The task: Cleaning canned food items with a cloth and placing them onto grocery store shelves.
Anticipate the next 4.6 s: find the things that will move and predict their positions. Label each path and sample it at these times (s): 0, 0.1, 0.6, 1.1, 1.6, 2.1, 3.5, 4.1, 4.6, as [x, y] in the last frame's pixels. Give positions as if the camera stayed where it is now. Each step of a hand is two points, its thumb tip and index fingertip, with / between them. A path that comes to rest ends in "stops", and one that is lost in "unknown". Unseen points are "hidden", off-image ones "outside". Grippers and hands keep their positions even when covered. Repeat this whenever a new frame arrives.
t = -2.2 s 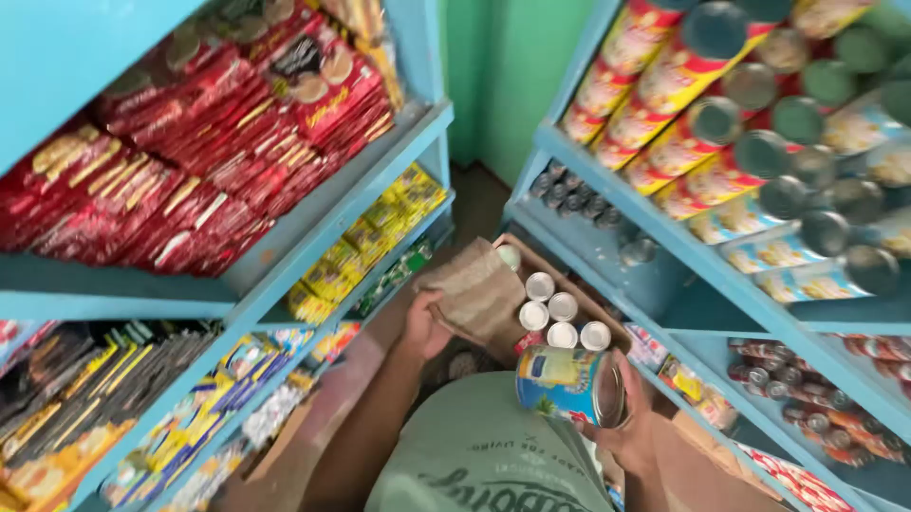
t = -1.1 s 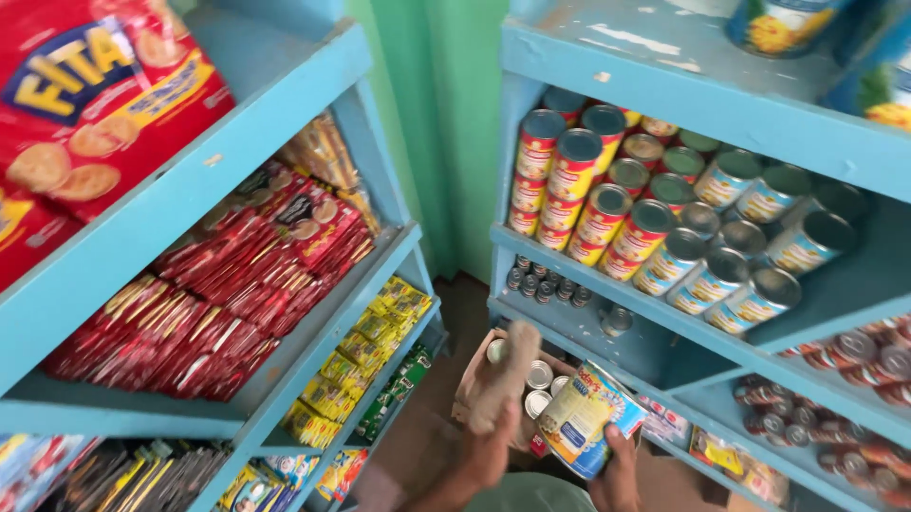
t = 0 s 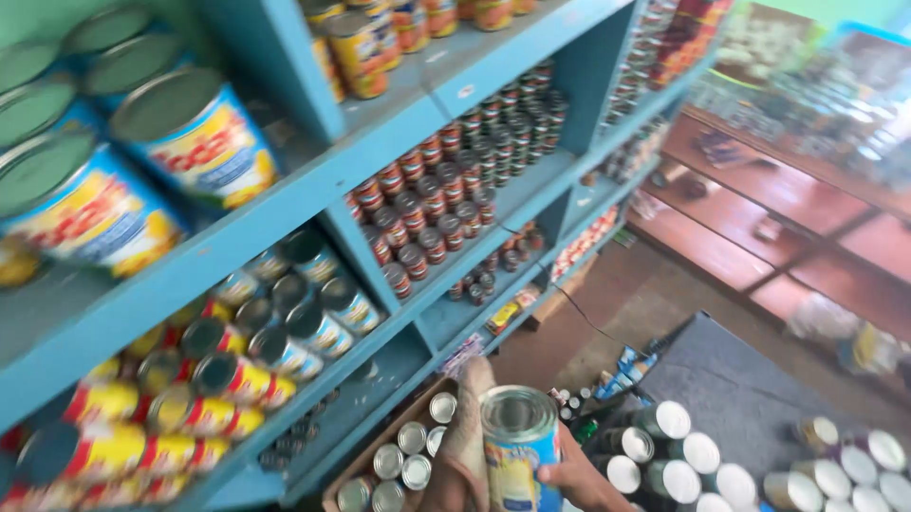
large blue and yellow fruit can: [521, 448] [535, 441] [577, 407] [595, 390] [573, 403] [633, 409] [597, 407] [651, 414] [672, 403]
brown cleaning cloth: [467, 424] [481, 407] [544, 388] [572, 395] [558, 392] [608, 413] [623, 362] [652, 357] [617, 359]
left hand: [493, 445]/[472, 402] [497, 425]/[490, 391] [540, 373]/[548, 349] [574, 413]/[550, 357] [569, 427]/[543, 361] [609, 449]/[603, 377] [626, 360]/[648, 342] [642, 352]/[699, 360] [608, 404]/[629, 365]
right hand: [538, 478]/[516, 415] [547, 475]/[531, 411] [586, 423]/[580, 383] [602, 413]/[596, 375] [571, 425]/[575, 393] [625, 435]/[624, 394] [613, 432]/[622, 395] [651, 451]/[670, 411] [681, 422]/[742, 406]

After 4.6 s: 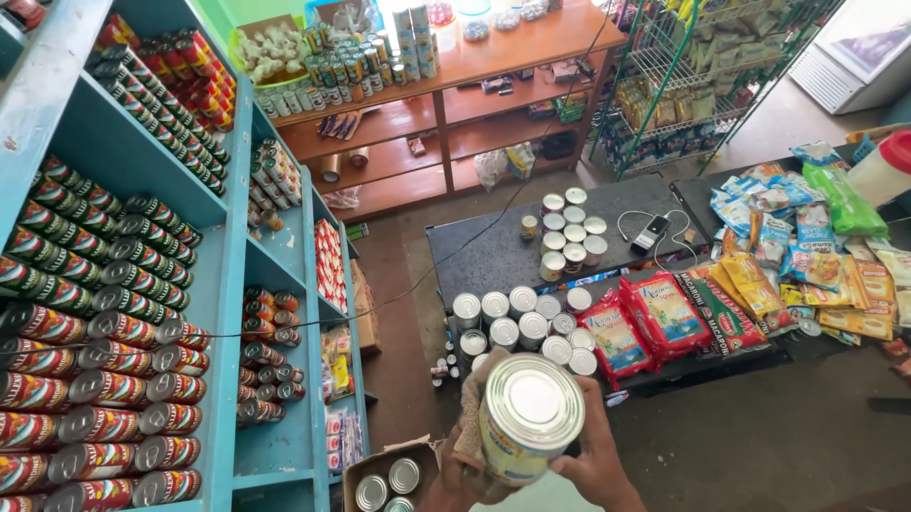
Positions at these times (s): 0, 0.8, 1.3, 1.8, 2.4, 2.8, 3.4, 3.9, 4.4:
large blue and yellow fruit can: [530, 420] [593, 421] [585, 411] [579, 423] [587, 400] [579, 446] [521, 449] [483, 433] [483, 425]
brown cleaning cloth: [473, 420] [545, 431] [548, 415] [540, 397] [548, 408] [512, 433] [524, 394] [528, 402] [523, 385]
left hand: [505, 456]/[484, 415] [552, 463]/[526, 379] [560, 431]/[521, 370] [539, 397]/[520, 334] [570, 435]/[520, 365] [520, 406]/[555, 419] [457, 420]/[531, 406] [487, 394]/[530, 408] [485, 413]/[518, 372]
right hand: [545, 459]/[557, 379] [617, 444]/[598, 379] [604, 425]/[577, 373] [619, 433]/[574, 395] [614, 416]/[574, 368] [644, 449]/[596, 405] [522, 505]/[523, 388] outside [600, 486]/outside

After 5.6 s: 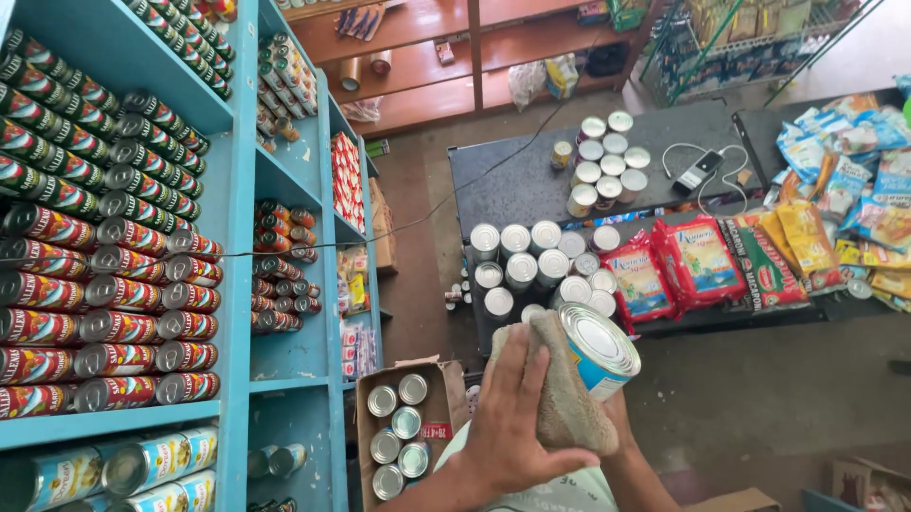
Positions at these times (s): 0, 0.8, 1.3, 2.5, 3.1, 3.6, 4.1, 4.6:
large blue and yellow fruit can: [595, 356] [567, 361] [562, 375] [548, 387] [573, 364] [549, 367] [539, 399] [545, 393]
brown cleaning cloth: [567, 391] [566, 390] [539, 370] [541, 355] [555, 389] [554, 417] [551, 374] [529, 354]
left hand: [591, 447]/[541, 342] [575, 439]/[582, 390] [538, 388]/[517, 366] [553, 374]/[537, 347] [554, 440]/[564, 373] [536, 430]/[559, 410] [538, 382]/[551, 360] [517, 369]/[508, 356]
right hand: [567, 409]/[588, 346] [553, 429]/[582, 341] [542, 421]/[585, 345] [531, 432]/[562, 353] [537, 424]/[566, 351] [530, 431]/[555, 360] [519, 433]/[539, 363] [526, 436]/[563, 360]

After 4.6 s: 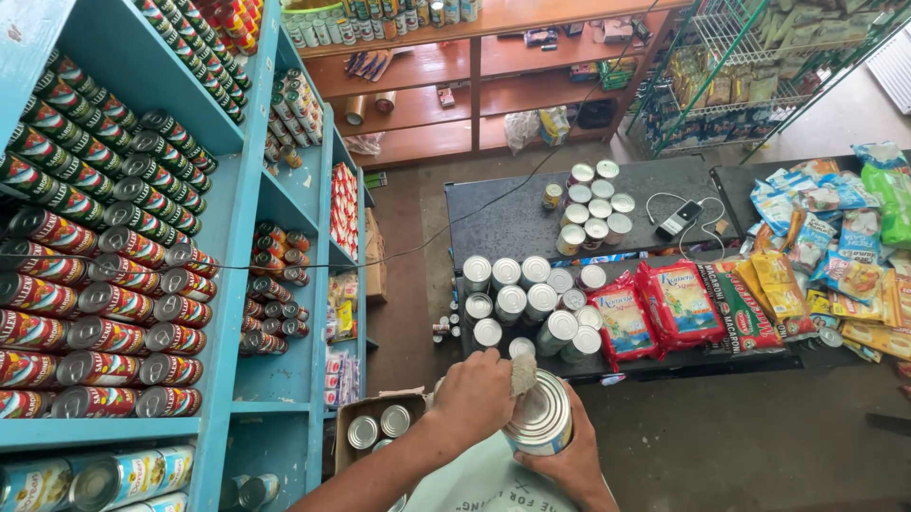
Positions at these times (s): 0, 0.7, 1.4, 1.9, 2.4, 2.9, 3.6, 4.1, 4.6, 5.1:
large blue and yellow fruit can: [539, 415] [503, 414] [491, 459] [486, 445] [474, 484] [478, 465] [504, 437] [537, 431] [532, 429] [509, 424]
brown cleaning cloth: [521, 375] [522, 427] [477, 423] [495, 461] [475, 444] [455, 452] [383, 391] [400, 360] [412, 383] [474, 394]
left hand: [509, 390]/[501, 378] [518, 451]/[516, 440] [474, 453]/[477, 421] [490, 485]/[495, 451] [467, 469]/[476, 436] [445, 470]/[452, 449] [353, 386]/[367, 376] [321, 350]/[378, 330] [367, 379]/[398, 354] [472, 446]/[488, 394]
right hand: [521, 460]/[557, 382] [505, 472]/[521, 396] [486, 505]/[496, 416] [477, 488]/[508, 411] [460, 510]/[480, 435] [463, 503]/[496, 430] [489, 486]/[527, 407] [532, 476]/[550, 402] [524, 472]/[545, 399] [481, 465]/[516, 387]

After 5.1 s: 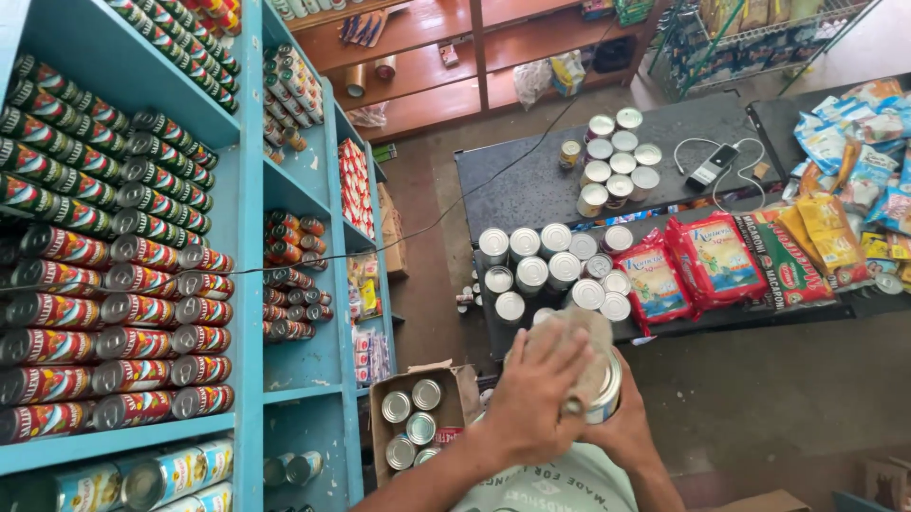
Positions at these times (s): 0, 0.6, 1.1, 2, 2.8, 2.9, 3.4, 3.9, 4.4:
large blue and yellow fruit can: [594, 387] [594, 407] [588, 395] [570, 388] [580, 421] [582, 417] [596, 410] [585, 424] [582, 421]
brown cleaning cloth: [576, 353] [574, 362] [554, 382] [585, 414] [552, 395] [540, 391] [579, 417] [563, 386] [542, 454]
left hand: [577, 408]/[592, 353] [583, 428]/[596, 361] [551, 400]/[556, 366] [588, 437]/[573, 429] [559, 385]/[540, 376] [549, 381]/[531, 375] [569, 448]/[584, 427] [558, 397]/[564, 373] [553, 443]/[527, 437]
right hand: [564, 428]/[601, 348] [571, 433]/[586, 357] [581, 439]/[594, 356] [578, 439]/[573, 356] [583, 472]/[573, 383] [583, 473]/[572, 381] [588, 463]/[575, 373] [588, 472]/[574, 383] [601, 477]/[573, 385]

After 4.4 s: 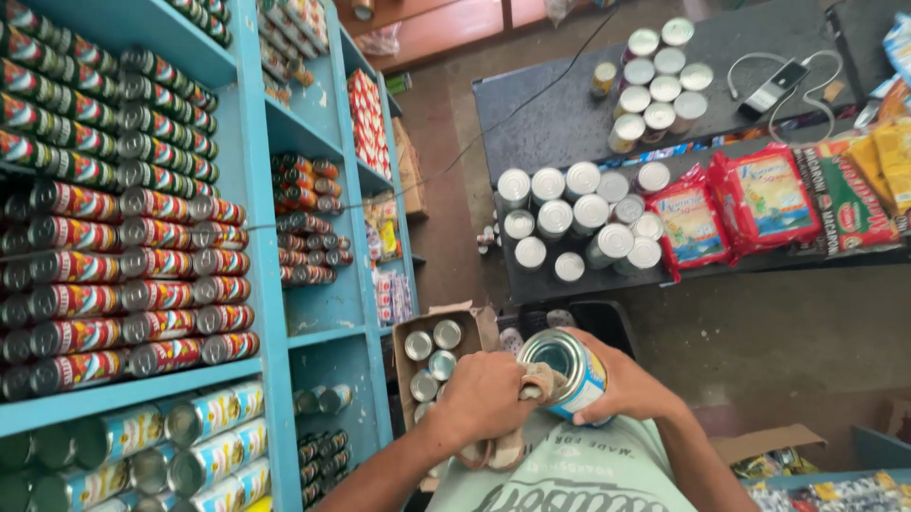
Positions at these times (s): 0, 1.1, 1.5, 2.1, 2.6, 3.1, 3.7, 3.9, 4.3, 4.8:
large blue and yellow fruit can: [564, 374] [557, 382] [553, 382] [554, 376] [553, 381] [567, 379] [575, 338] [609, 345] [594, 357] [572, 369]
brown cleaning cloth: [524, 405] [533, 378] [522, 359] [533, 361] [527, 361] [523, 363] [448, 326] [461, 330] [500, 344] [525, 356]
left hand: [534, 395]/[509, 389] [527, 403]/[549, 381] [522, 355]/[530, 338] [535, 362]/[531, 349] [527, 353]/[525, 339] [527, 359]/[514, 348] [463, 317]/[458, 308] [475, 329]/[470, 297] [519, 354]/[510, 328] [524, 366]/[527, 326]
right hand: [580, 427]/[557, 339] [572, 345]/[535, 329] [574, 349]/[535, 327] [561, 334]/[532, 326] [561, 337]/[530, 336] [587, 347]/[546, 336] [639, 299]/[575, 304] [664, 293]/[599, 300] [649, 324]/[576, 315] [605, 363]/[551, 318]

